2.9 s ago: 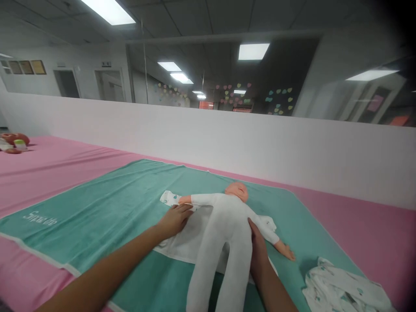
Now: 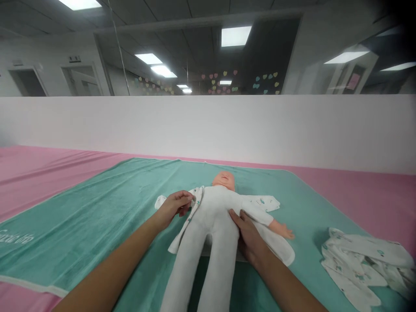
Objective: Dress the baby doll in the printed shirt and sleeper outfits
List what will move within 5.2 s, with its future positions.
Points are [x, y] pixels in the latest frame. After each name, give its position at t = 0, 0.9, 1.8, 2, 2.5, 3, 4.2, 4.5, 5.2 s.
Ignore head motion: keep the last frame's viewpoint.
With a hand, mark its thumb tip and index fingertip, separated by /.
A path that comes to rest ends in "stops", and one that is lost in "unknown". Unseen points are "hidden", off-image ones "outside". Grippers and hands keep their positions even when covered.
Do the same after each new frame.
white printed baby shirt: [194, 208] [192, 207] [191, 207] [191, 208] [190, 209] [190, 211] [198, 213] [199, 211] [189, 199]
left hand: [193, 198]/[196, 199] [192, 205]/[195, 200] [185, 206]/[187, 201] [188, 206]/[187, 204] [189, 203]/[188, 203] [187, 203]/[188, 205] [190, 197]/[192, 200] [192, 198]/[197, 197] [207, 207]/[210, 200]
right hand: [232, 209]/[232, 207] [236, 211]/[237, 221] [236, 210]/[234, 219] stops

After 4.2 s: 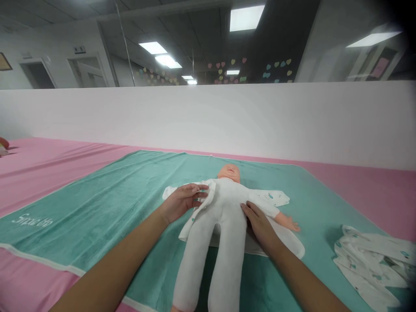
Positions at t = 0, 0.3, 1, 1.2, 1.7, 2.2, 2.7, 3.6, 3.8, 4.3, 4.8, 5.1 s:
baby doll with white cloth body: [222, 207] [222, 207] [222, 207] [222, 207] [222, 207] [222, 207] [222, 207] [222, 207] [222, 207] [231, 214] [235, 217] [236, 218]
white printed baby shirt: [205, 205] [205, 202] [195, 190] [191, 190] [207, 200] [203, 197] [210, 198] [213, 215] [212, 218] [204, 211] [200, 209] [207, 204]
left hand: [197, 188]/[199, 192] [198, 189]/[204, 189] [214, 199]/[217, 192] [210, 195]/[211, 184] [207, 193]/[211, 186] [206, 205]/[193, 208] [199, 208]/[210, 210] [214, 208]/[223, 203] [220, 195]/[220, 183] [215, 191]/[214, 181] [212, 192]/[214, 187] [229, 176]/[227, 175]

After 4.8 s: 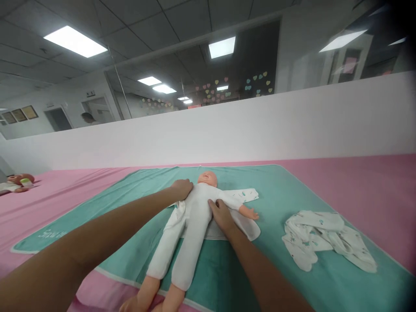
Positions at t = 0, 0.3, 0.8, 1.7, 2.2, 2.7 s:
baby doll with white cloth body: [198, 211] [200, 212] [192, 208] [184, 197] [190, 207] hidden
white printed baby shirt: [180, 211] [184, 205] [215, 225] [216, 218] [216, 214] [198, 196]
left hand: [188, 195]/[191, 192] [198, 181]/[200, 180] [226, 198]/[231, 186] [212, 191]/[217, 190] [229, 196]/[229, 189] unknown
right hand: [211, 200]/[213, 207] [210, 200]/[213, 207] [207, 203]/[205, 198] unknown

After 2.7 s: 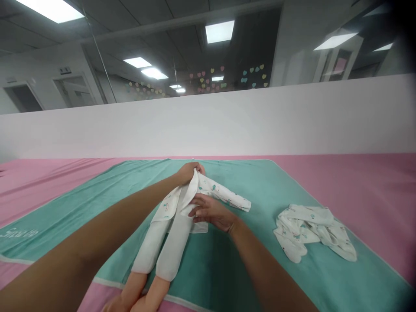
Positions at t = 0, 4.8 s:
white printed baby shirt: [192, 192] [183, 203]

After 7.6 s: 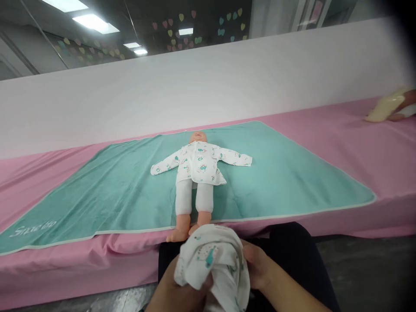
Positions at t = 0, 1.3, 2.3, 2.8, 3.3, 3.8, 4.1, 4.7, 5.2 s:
white printed baby pants: [216, 264] [214, 227] [197, 213] [191, 205] [195, 196] [196, 199] [192, 205] [191, 203] [195, 204]
right hand: [239, 271]/[205, 262] [221, 200]/[216, 198] [225, 184]/[224, 189] [188, 185]/[195, 188] [195, 166]/[193, 171] [192, 178]/[191, 184] [186, 188]/[190, 194] [188, 188]/[183, 191] [191, 171]/[187, 183]

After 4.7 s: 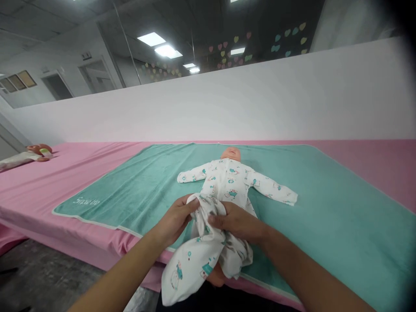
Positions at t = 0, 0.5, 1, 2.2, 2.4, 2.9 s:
white printed baby pants: [208, 241] [212, 243] [212, 245] [216, 238] [209, 248] [183, 265]
left hand: [205, 201]/[210, 209] [212, 230]/[215, 227] [204, 215]/[213, 220] [212, 255]/[217, 228] [203, 229]/[203, 223] [173, 253]/[166, 253]
right hand: [208, 221]/[201, 219] [216, 200]/[209, 210] [217, 203]/[208, 205] [212, 223]/[209, 222] [204, 236]/[200, 231] [192, 242]/[185, 233]

